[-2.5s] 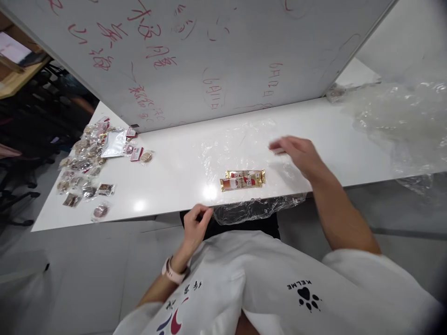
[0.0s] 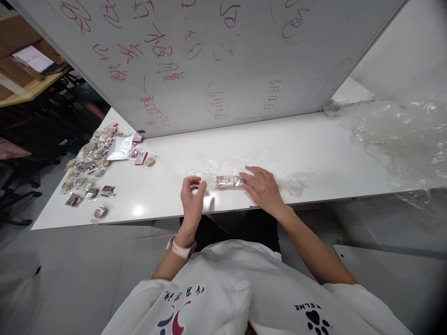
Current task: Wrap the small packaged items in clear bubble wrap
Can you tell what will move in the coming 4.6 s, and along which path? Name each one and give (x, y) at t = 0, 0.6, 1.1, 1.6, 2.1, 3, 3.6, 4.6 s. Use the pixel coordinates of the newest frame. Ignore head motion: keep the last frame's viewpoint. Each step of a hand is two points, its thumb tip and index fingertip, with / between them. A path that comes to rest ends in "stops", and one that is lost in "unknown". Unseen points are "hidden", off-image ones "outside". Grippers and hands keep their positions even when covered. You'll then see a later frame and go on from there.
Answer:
gold snack packets: (230, 181) (231, 183) (247, 181) (249, 184) (245, 184) (241, 177) (249, 164) hidden
clear bubble wrap sheet: (248, 171) (252, 171) (258, 170) (263, 173) (246, 170) (241, 171) (248, 164) hidden
left hand: (205, 182)/(201, 179) (221, 177)/(220, 169) (238, 194)/(239, 176) (239, 194)/(241, 178) (239, 194)/(241, 179) (234, 175)/(228, 174) (241, 165)/(245, 166) (229, 150)/(229, 145)
right hand: (246, 183)/(240, 174) (239, 190)/(227, 183) (289, 187)/(314, 170) (334, 192)/(330, 193) (251, 189)/(249, 177) (250, 172)/(249, 170) (249, 163)/(251, 169) unknown

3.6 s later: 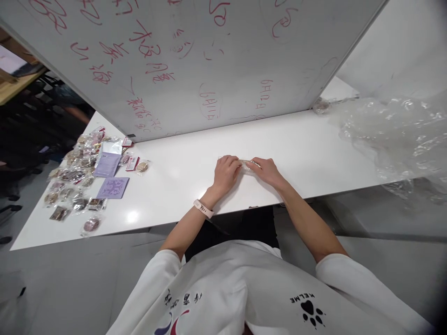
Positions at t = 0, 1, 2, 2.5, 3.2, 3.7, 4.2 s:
pile of clear wrap sheets: (398, 138) (398, 138) (372, 157) (364, 164) (304, 157) stops
clear bubble wrap sheet: hidden hidden hidden hidden (224, 174) (209, 176) (201, 182)
left hand: (237, 166)/(241, 166) (224, 151)/(224, 146) (225, 156)/(227, 148) (238, 162)/(238, 157) (182, 172)/(175, 165) (138, 195)/(131, 196) (157, 195)/(161, 196)

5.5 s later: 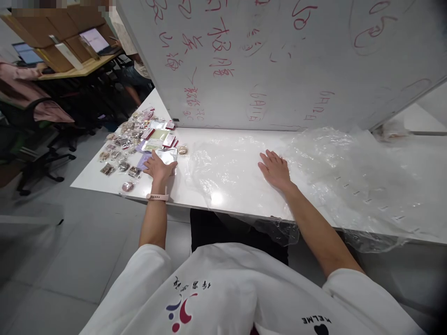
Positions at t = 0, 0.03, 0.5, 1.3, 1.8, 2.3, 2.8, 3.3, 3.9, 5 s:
clear bubble wrap sheet: (234, 181) (234, 181) (234, 181) (234, 181) (234, 181) (238, 175) (243, 173) (236, 170) (237, 172) (235, 175)
silver foil pouches: (166, 157) (166, 158) (142, 137) (167, 115) (249, 191) (249, 191) (249, 191) (247, 187) (247, 192) (245, 188)
left hand: (176, 164)/(153, 153) (175, 165)/(152, 153) (145, 142)/(145, 144) (160, 120)/(157, 116) (246, 186)/(247, 173) (205, 209)/(213, 211) (219, 201)/(228, 211) (244, 213)/(244, 189) (233, 198)/(235, 191) (235, 197)/(242, 185)
right hand: (261, 164)/(260, 156) (261, 164)/(260, 156) (261, 164)/(260, 156) (260, 163)/(259, 156) (262, 161)/(262, 154) (292, 242)/(282, 228) (296, 193)/(276, 196) (256, 202)/(251, 178) (262, 193)/(256, 191) (261, 179)/(261, 183)

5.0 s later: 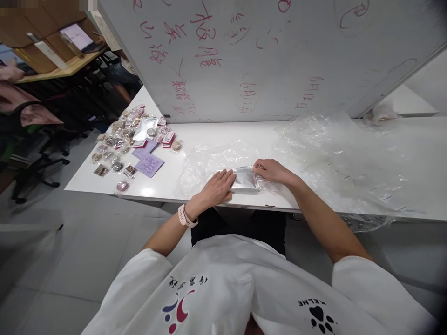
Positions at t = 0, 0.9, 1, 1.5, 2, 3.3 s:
clear bubble wrap sheet: (229, 167) (225, 160) (225, 160) (217, 160) (215, 164) (233, 160)
silver foil pouches: (240, 180) (235, 161) (235, 160) (234, 163) (230, 164) (232, 160)
left hand: (230, 189)/(237, 177) (238, 168)/(237, 153) (240, 171)/(237, 155) (241, 174)/(238, 157) (194, 168)/(201, 165) (231, 154)/(230, 151)
right hand: (255, 169)/(255, 173) (262, 159)/(261, 154) (263, 174)/(258, 173) (243, 167)/(239, 157) (241, 169)/(235, 160) (244, 151)/(247, 150)

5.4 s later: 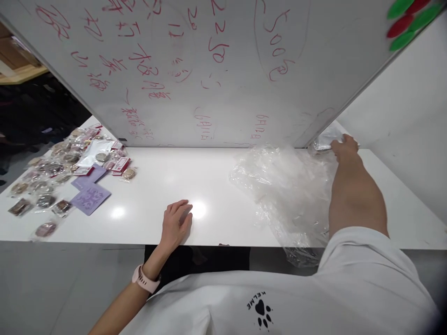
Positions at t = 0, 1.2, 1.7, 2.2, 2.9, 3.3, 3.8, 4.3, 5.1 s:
clear bubble wrap sheet: hidden (318, 103) (216, 189) (209, 204) (196, 205) (196, 205) (196, 205) (196, 205) (201, 201)
red and white packets: (121, 166) (121, 166) (121, 166) (121, 166) (121, 166) (123, 165) (124, 170) (139, 165) (186, 216)
purple patterned packet: (91, 197) (91, 197) (91, 197) (91, 197) (101, 200) (111, 199) stops
left hand: (189, 214)/(192, 208) (181, 217)/(180, 193) (148, 203)/(160, 200) (151, 202)/(150, 203) (114, 203)/(104, 193) (125, 168)/(118, 162) (124, 175)/(119, 170) (146, 169)/(142, 163) (178, 225)/(178, 210)

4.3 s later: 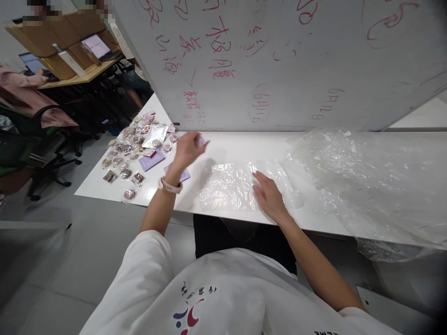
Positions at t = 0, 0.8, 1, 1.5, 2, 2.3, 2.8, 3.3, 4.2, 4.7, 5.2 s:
red and white packets: (201, 142) (250, 193) (252, 191) (254, 192) (255, 193) (254, 190) (255, 186) (254, 200) (254, 201) (250, 201) (248, 204)
left hand: (207, 147)/(203, 141) (241, 199)/(240, 186) (253, 194)/(255, 187) (251, 200)/(252, 188) (247, 203)/(248, 192) (246, 196)/(248, 185) (244, 203)/(255, 203) (246, 205)/(245, 208) (249, 200)/(245, 201) (245, 193)/(244, 193) (217, 183)/(215, 184)
right hand: (255, 187)/(252, 175) (293, 189)/(298, 180) (297, 193)/(300, 183) (300, 194)/(306, 185) (309, 191)/(315, 181) (253, 197)/(249, 181) (254, 191)/(247, 180) (255, 205)/(245, 192) (300, 202)/(304, 212) (253, 206)/(247, 197) (253, 208)/(247, 199)

